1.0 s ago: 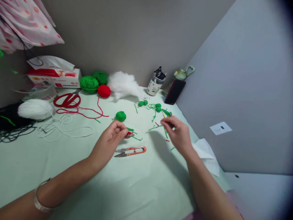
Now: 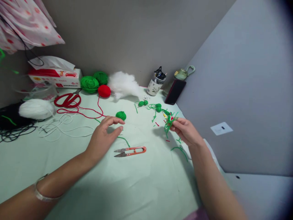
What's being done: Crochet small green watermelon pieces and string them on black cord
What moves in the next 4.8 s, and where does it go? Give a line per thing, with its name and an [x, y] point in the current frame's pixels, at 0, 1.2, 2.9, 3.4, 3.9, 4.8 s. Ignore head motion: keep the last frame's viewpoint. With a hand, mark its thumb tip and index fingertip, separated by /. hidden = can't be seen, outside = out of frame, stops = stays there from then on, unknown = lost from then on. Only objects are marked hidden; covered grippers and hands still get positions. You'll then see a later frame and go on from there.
small crocheted watermelon piece: hidden [136, 139] [96, 135] [92, 137] [88, 139] [88, 139]
small crocheted watermelon piece: [168, 114] [168, 114] [168, 114] [168, 114] [168, 114] [175, 113]
bunch of green and red yarn scraps: [170, 123] [181, 135] stops
short green yarn strand: hidden hidden [119, 130] [131, 121] [179, 119] hidden
left hand: [123, 126]/[124, 125] [135, 137]/[134, 137] [95, 140]/[93, 141] unknown
right hand: [171, 121]/[173, 127] [137, 133]/[138, 136] [162, 125]/[161, 126] [126, 134]/[127, 136] [184, 111]/[183, 114] [175, 112]/[175, 114]

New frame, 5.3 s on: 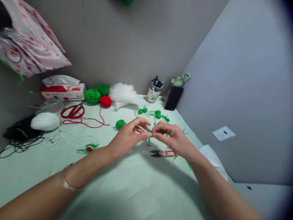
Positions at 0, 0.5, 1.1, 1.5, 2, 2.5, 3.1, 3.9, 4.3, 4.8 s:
small crocheted watermelon piece: [150, 132] [133, 134] [125, 130] [124, 130] [134, 144] [135, 145] [135, 144] [133, 144] [135, 146] [134, 148]
left hand: [152, 133]/[150, 127] [131, 135]/[127, 135] [123, 129]/[119, 128] [122, 130]/[119, 129] [131, 144]/[131, 143] [132, 145]/[130, 145] [131, 143]/[130, 144] [134, 145]/[134, 146] [133, 143]/[134, 146] [133, 141]/[136, 147]
right hand: [154, 133]/[154, 136] [144, 133]/[142, 130] [170, 128]/[169, 130] [150, 135]/[152, 135] [133, 147]/[132, 145] [134, 146]/[134, 147] [134, 145]/[135, 145] [134, 144]/[134, 147] [138, 139]/[136, 144] [135, 147]/[138, 148]

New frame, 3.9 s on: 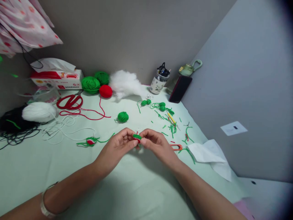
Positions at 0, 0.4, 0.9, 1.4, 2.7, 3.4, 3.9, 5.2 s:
small crocheted watermelon piece: [137, 137] [139, 140] [138, 142] [137, 140] [140, 146] [133, 140] [132, 137] [134, 140]
metal yarn needle: hidden hidden hidden [142, 135] [144, 142] hidden hidden hidden
left hand: [140, 140]/[138, 141] [138, 138]/[139, 141] [138, 135]/[141, 142] [140, 140]/[140, 139] [142, 146]/[143, 147] [138, 140]/[137, 141] [137, 138]/[135, 137] [139, 141]/[135, 139]
right hand: [140, 139]/[139, 142] [143, 134]/[141, 139] [141, 142]/[143, 143] [153, 132]/[146, 122] [148, 140]/[144, 143] [144, 146]/[136, 144] [149, 155]/[144, 159] [144, 143]/[139, 141]

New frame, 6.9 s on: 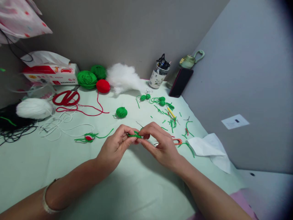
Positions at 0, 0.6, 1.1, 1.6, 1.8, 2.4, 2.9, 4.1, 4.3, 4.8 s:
metal yarn needle: hidden hidden hidden [145, 132] [144, 131] [143, 135] [142, 136] stops
left hand: [135, 136]/[135, 137] [136, 139]/[138, 139] [138, 137]/[135, 132] [137, 137]/[139, 137] [137, 136]/[139, 137] [136, 138]/[139, 139] stops
right hand: [140, 140]/[139, 138] [142, 139]/[140, 140] [141, 138]/[140, 139] [151, 129]/[147, 129] [151, 129]/[146, 131] [150, 130]/[145, 132] [147, 133]/[142, 135] [145, 134]/[142, 138] [146, 133]/[143, 137] [143, 136]/[141, 138]

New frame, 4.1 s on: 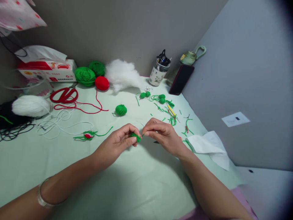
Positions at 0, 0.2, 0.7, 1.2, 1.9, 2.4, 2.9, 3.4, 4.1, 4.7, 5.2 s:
small crocheted watermelon piece: [136, 137] [137, 137] [136, 137] [133, 134] [136, 144] [134, 144] [134, 140] [134, 140] [132, 137] [132, 139] [137, 137]
metal yarn needle: [141, 136] [143, 135] [141, 136] [143, 133] [145, 130] hidden hidden hidden hidden hidden [150, 129]
left hand: [138, 136]/[139, 138] [138, 137]/[139, 139] [138, 136]/[139, 138] [138, 134]/[136, 135] [139, 139]/[140, 142] [141, 144]/[138, 146] [139, 138]/[138, 141] [140, 140]/[138, 142] [140, 138]/[135, 139] [139, 140]/[134, 140] [138, 136]/[140, 135]
right hand: [145, 132]/[142, 136] [146, 131]/[143, 134] [142, 133]/[141, 136] [142, 134]/[142, 132] [147, 129]/[145, 128] [144, 136]/[140, 133] [141, 140]/[138, 141] [143, 136]/[139, 138] [144, 140]/[134, 144] [167, 119]/[166, 125] [155, 128]/[152, 130]

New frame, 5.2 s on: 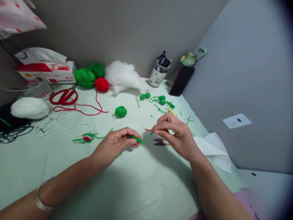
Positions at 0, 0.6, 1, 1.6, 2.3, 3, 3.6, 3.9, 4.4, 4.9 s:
small crocheted watermelon piece: [137, 139] [137, 141] [138, 143] [136, 139] [133, 147] [139, 143] [138, 143] [138, 144] stops
metal yarn needle: [150, 131] [145, 139] [144, 142] [142, 137] [146, 138] [149, 138] [146, 141] [144, 143] [145, 141] [144, 144]
left hand: [138, 139]/[140, 138] [138, 139]/[141, 140] [139, 140]/[141, 142] [138, 140]/[138, 140] [142, 150]/[134, 147] [140, 142]/[142, 142] [139, 142]/[142, 143] [139, 144]/[142, 145] [140, 143]/[141, 143] [141, 145]/[142, 147]
right hand: [156, 131]/[152, 132] [153, 135]/[147, 139] [149, 139]/[144, 141] [144, 136]/[141, 138] [147, 139]/[148, 143] [155, 134]/[153, 137] [151, 137]/[148, 141] [150, 140]/[146, 143] [150, 139]/[146, 142] [151, 141]/[147, 144]

